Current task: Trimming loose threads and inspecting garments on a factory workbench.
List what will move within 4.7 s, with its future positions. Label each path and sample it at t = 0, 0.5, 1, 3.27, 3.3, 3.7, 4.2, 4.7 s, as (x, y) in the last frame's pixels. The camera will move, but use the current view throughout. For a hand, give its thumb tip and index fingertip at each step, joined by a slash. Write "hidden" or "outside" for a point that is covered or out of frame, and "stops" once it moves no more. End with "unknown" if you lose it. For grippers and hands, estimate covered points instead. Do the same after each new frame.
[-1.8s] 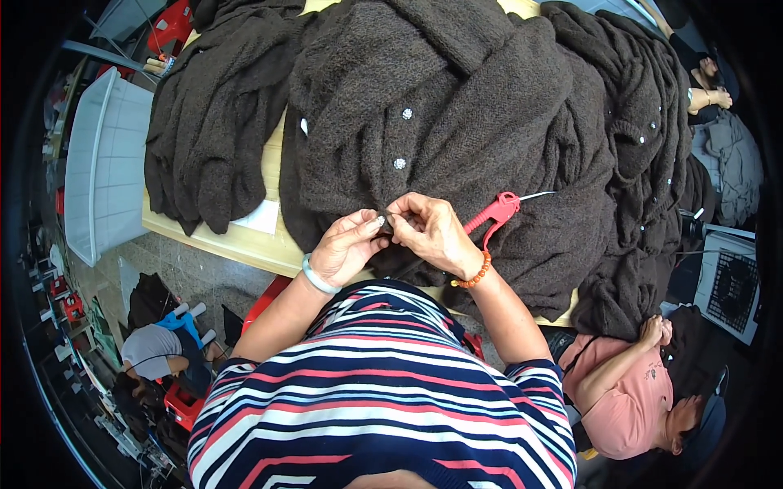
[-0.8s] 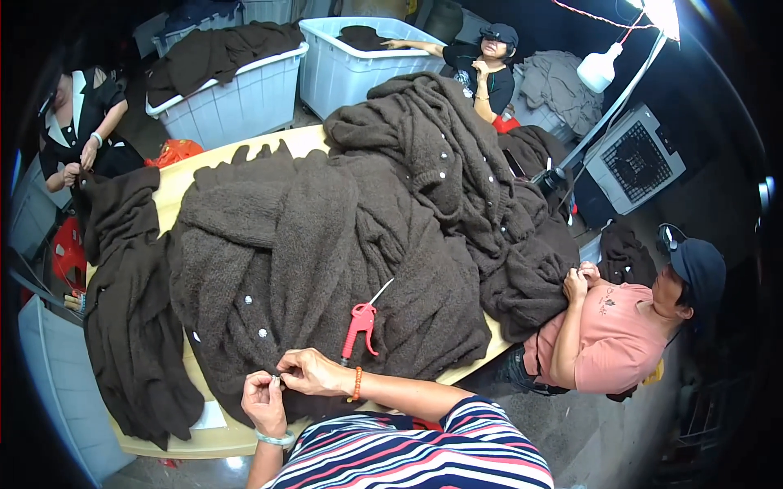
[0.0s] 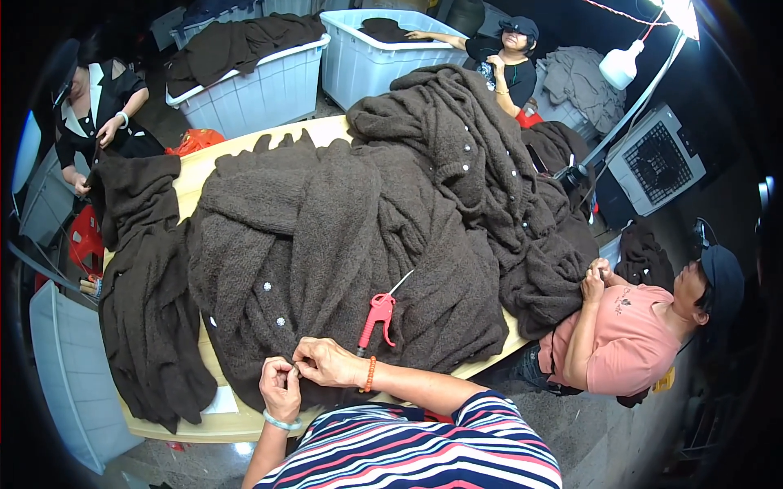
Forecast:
dark brown knit cardigan with buttons: (308, 259) (307, 259) (288, 269) (304, 260) (304, 259) (302, 261) (291, 259) (283, 263)
left hand: (294, 370)/(289, 368) (299, 371)/(294, 370) (278, 362)/(275, 359) (285, 335)/(280, 320) (284, 332)/(279, 320) (283, 326)/(282, 322) (292, 341)/(291, 340) (287, 338)/(292, 334)
right hand: (301, 366)/(301, 360) (304, 365)/(306, 360) (330, 331)/(325, 323) (317, 343)/(314, 337) (315, 343)/(312, 337) (302, 346)/(298, 338) (308, 369)/(298, 359) (306, 344)/(293, 329)

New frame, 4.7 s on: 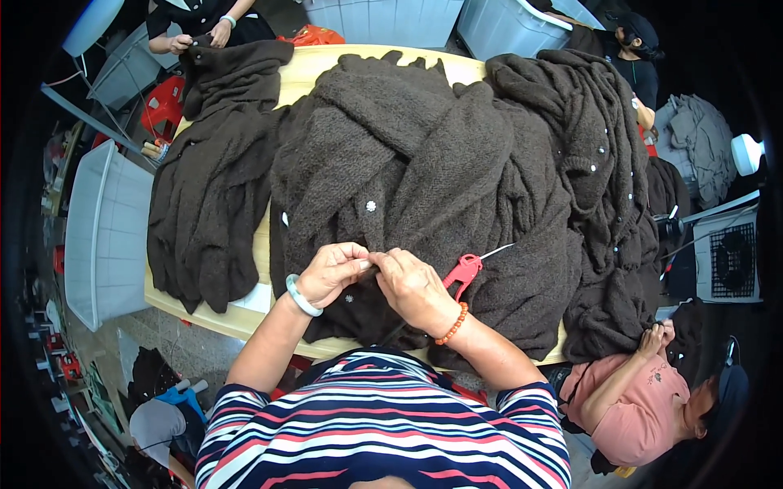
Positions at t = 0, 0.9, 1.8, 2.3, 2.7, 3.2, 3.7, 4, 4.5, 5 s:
left hand: (364, 261)/(369, 259) (371, 265)/(373, 261) (372, 268)/(376, 262) (370, 271)/(374, 266) (370, 265)/(372, 259) (376, 279)/(374, 271) stops
right hand: (383, 275)/(375, 256) (393, 269)/(383, 258) (398, 271)/(390, 264) (397, 277)/(389, 269) (386, 277)/(389, 275) (386, 279)/(390, 272) (384, 278)/(384, 270) (383, 273)/(379, 261) stops

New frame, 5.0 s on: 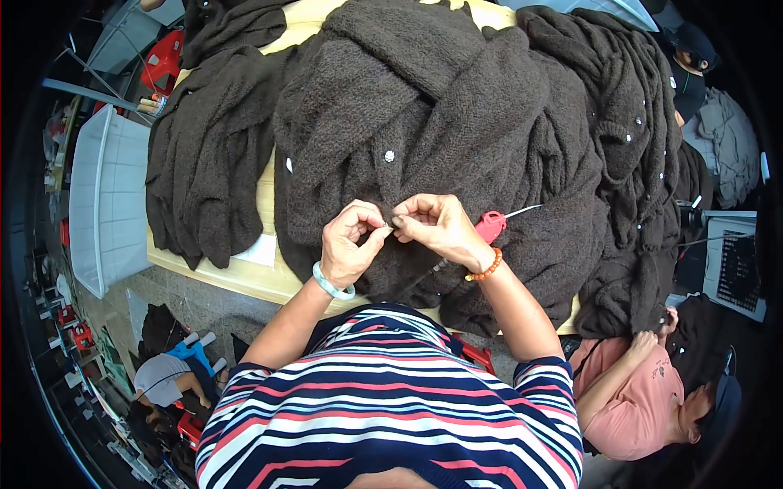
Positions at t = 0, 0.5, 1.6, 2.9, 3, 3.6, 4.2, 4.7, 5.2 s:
dark brown knit cardigan with buttons: (404, 132) (404, 134) (404, 134) (407, 138) (407, 138) (405, 134) (441, 131) (412, 132) (406, 133)
left hand: (386, 231)/(381, 224) (384, 229)/(382, 224) (375, 228)/(376, 223) (388, 236)/(383, 235) (390, 239)/(384, 234) (377, 226)/(378, 221) (360, 222)/(357, 220) (380, 224)/(378, 220) (380, 227)/(376, 223)
right hand: (397, 223)/(395, 218) (397, 229)/(397, 224) (395, 230)/(395, 224) (402, 235)/(404, 224) (403, 233)/(406, 224) (395, 227)/(398, 218) (377, 231)/(382, 219) (399, 226)/(400, 215) (394, 223)/(397, 216)

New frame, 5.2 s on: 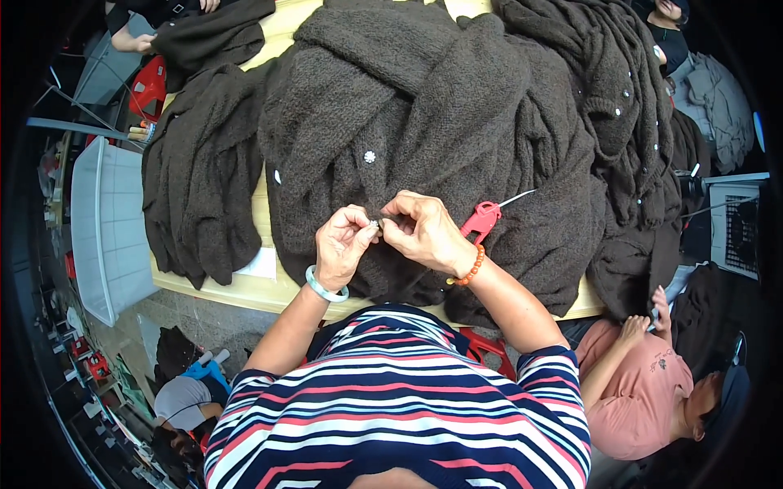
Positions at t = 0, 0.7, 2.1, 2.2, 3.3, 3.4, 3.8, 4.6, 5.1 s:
dark brown knit cardigan with buttons: (389, 132) (393, 129) (402, 124) (405, 123) (404, 127) (406, 129) (404, 130) (411, 128) (400, 122)
left hand: (373, 229)/(369, 225) (373, 218)/(374, 211) (377, 211)/(374, 206) (378, 214)/(373, 208) (383, 234)/(380, 231) (388, 234)/(383, 230) (366, 221)/(369, 218) (405, 209)/(403, 198) (410, 211)/(410, 200)
right hand: (386, 223)/(389, 217) (388, 216)/(386, 220) (389, 208)/(385, 205) (385, 208)/(385, 210) (393, 224)/(392, 221) (397, 224)/(395, 222) (414, 226)/(413, 216) (442, 179)/(432, 177) (428, 203)/(423, 191)

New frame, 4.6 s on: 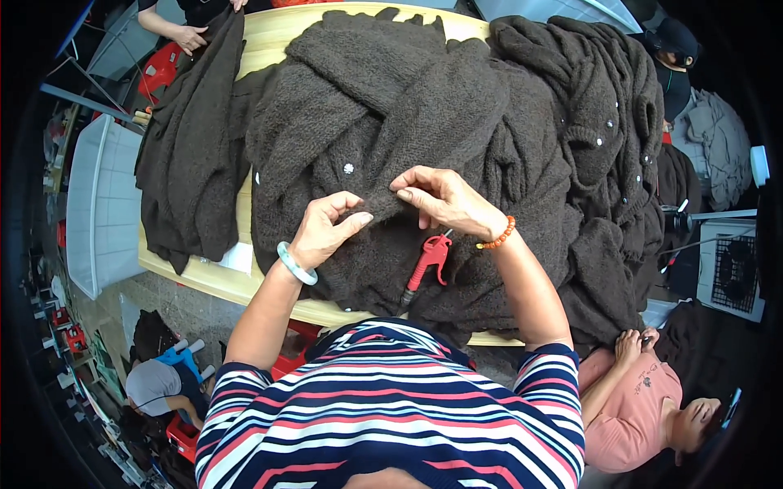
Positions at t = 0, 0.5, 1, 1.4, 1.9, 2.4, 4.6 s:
dark brown knit cardigan with buttons: (379, 144) (370, 138) (407, 138) (381, 139) (376, 132) (378, 124) (381, 135)
left hand: (367, 219)/(367, 209) (372, 222)/(373, 212) (348, 221)/(349, 215) (367, 222)/(368, 208) (356, 169)/(353, 166) (376, 188)/(372, 184) (374, 202)/(378, 198)
right hand: (401, 195)/(395, 192) (386, 215)/(383, 204) (368, 224)/(368, 218) (392, 228)/(387, 218) (383, 216)/(379, 205) (386, 220)/(383, 206) (399, 204)/(388, 189)

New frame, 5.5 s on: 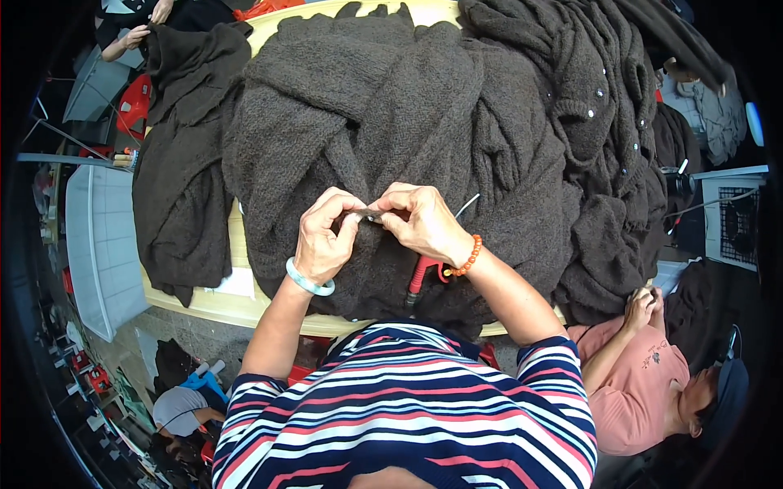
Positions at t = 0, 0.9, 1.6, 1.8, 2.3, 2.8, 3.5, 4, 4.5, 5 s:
dark brown knit cardigan with buttons: (361, 144) (358, 149) (361, 145) (361, 143) (356, 155) (354, 152) (354, 146) (296, 60) (286, 23) (270, 42)
left hand: (352, 213)/(358, 208) (358, 217)/(359, 212) (375, 212)/(378, 207) (370, 206)/(366, 198) (385, 225)/(381, 220) (367, 224)/(367, 219) (399, 251)/(349, 191) (210, 12)/outside (175, 1)/outside (251, 151)/(247, 148)
right hand: (384, 216)/(376, 209) (375, 226)/(373, 218) (390, 219)/(387, 219) (384, 214)/(383, 214) (397, 219)/(394, 218) (386, 214)/(383, 215) (403, 205)/(393, 191) (425, 9)/outside (458, 69)/(451, 62) (476, 201)/(471, 201)

